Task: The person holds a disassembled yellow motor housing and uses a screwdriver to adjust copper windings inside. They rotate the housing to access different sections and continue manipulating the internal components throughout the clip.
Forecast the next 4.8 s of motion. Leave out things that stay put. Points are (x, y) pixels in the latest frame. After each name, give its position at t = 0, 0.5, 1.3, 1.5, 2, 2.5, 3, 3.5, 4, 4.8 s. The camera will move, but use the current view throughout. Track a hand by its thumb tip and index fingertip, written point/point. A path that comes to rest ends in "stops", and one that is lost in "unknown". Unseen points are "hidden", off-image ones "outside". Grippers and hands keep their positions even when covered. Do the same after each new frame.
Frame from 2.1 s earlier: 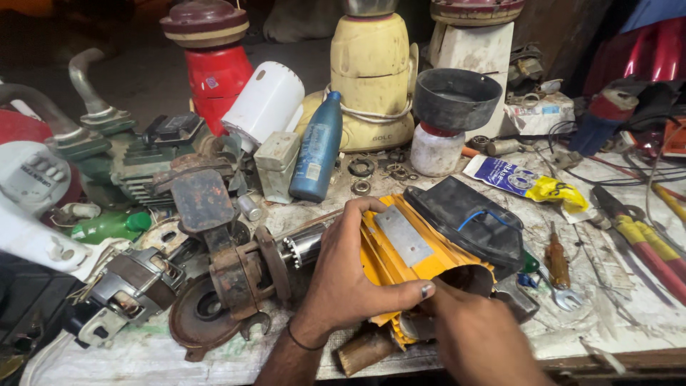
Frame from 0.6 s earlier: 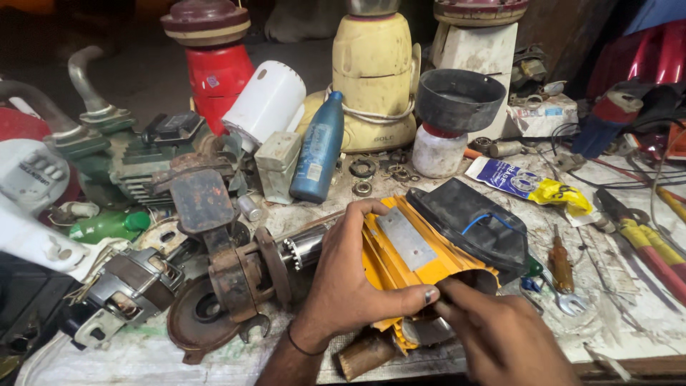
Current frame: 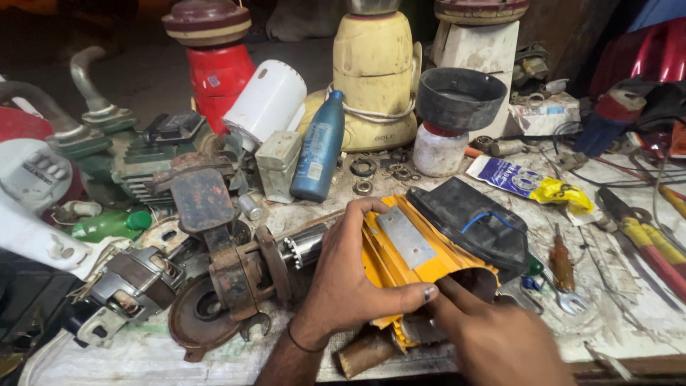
right hand: (465, 330)/(438, 292) (467, 329)/(449, 300) (470, 327)/(438, 290) (469, 331)/(445, 295) (463, 325)/(445, 292) (441, 312)/(440, 299) (442, 315)/(437, 295) (438, 313)/(431, 304) (462, 337)/(441, 296) (459, 327)/(444, 296)

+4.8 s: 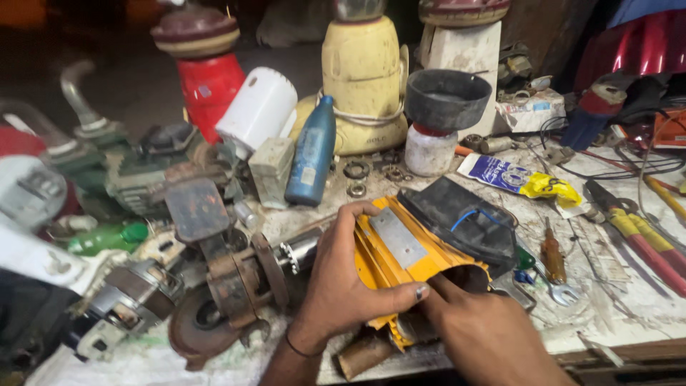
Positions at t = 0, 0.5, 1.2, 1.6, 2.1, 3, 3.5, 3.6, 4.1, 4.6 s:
right hand: (456, 323)/(441, 293) (457, 317)/(429, 274) (456, 316)/(429, 277) (452, 311)/(430, 276) (444, 313)/(430, 285) (443, 306)/(431, 281) (435, 305)/(423, 271) (444, 310)/(429, 269) (426, 291)/(424, 266) (428, 295)/(427, 276)

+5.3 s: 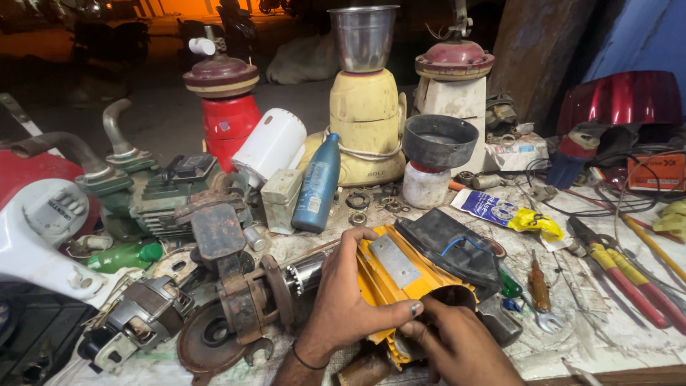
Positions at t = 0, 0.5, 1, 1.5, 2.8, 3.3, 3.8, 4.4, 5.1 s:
right hand: (412, 330)/(414, 315) (416, 327)/(416, 304) (449, 336)/(437, 309) (446, 334)/(450, 326) (450, 341)/(438, 316) (436, 341)/(431, 306) (431, 345)/(422, 299) (424, 325)/(428, 297) (418, 322)/(424, 311)

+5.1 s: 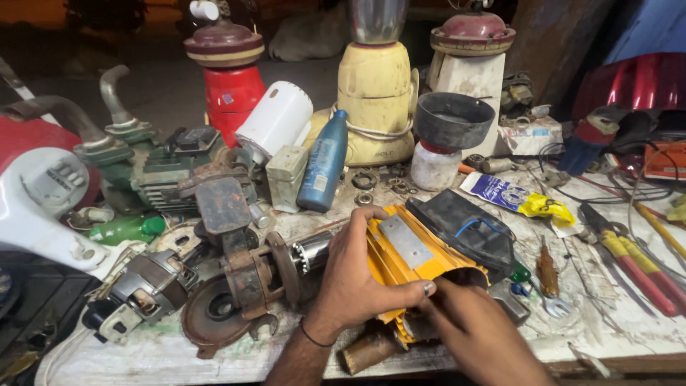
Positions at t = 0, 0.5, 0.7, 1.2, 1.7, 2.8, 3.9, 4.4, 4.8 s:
right hand: (422, 303)/(429, 293) (434, 311)/(434, 292) (435, 319)/(426, 285) (460, 321)/(442, 287) (453, 327)/(453, 319) (450, 320)/(446, 310) (445, 318)/(434, 298) (452, 322)/(450, 320) (459, 327)/(451, 314)

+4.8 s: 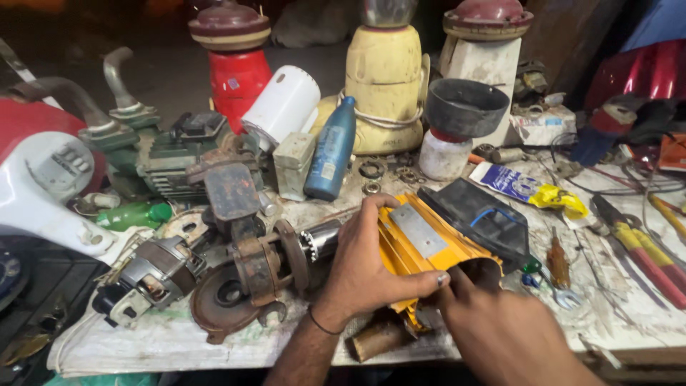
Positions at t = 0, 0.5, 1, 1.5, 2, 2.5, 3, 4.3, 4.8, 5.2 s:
right hand: (466, 317)/(459, 304) (457, 316)/(459, 301) (466, 325)/(464, 319) (474, 317)/(461, 292) (453, 308)/(443, 285) (431, 296)/(430, 278) (442, 298)/(436, 285) (469, 320)/(449, 286) (464, 318)/(456, 296) (469, 322)/(460, 295)

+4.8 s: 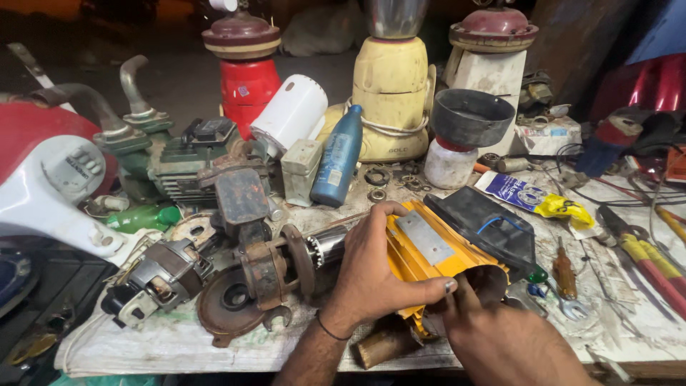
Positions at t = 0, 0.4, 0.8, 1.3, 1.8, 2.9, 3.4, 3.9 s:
right hand: (469, 327)/(461, 304) (475, 331)/(465, 304) (540, 354)/(482, 281) (474, 324)/(454, 287) (461, 342)/(459, 335) (472, 333)/(472, 328) (480, 327)/(483, 326) (485, 325)/(468, 309)

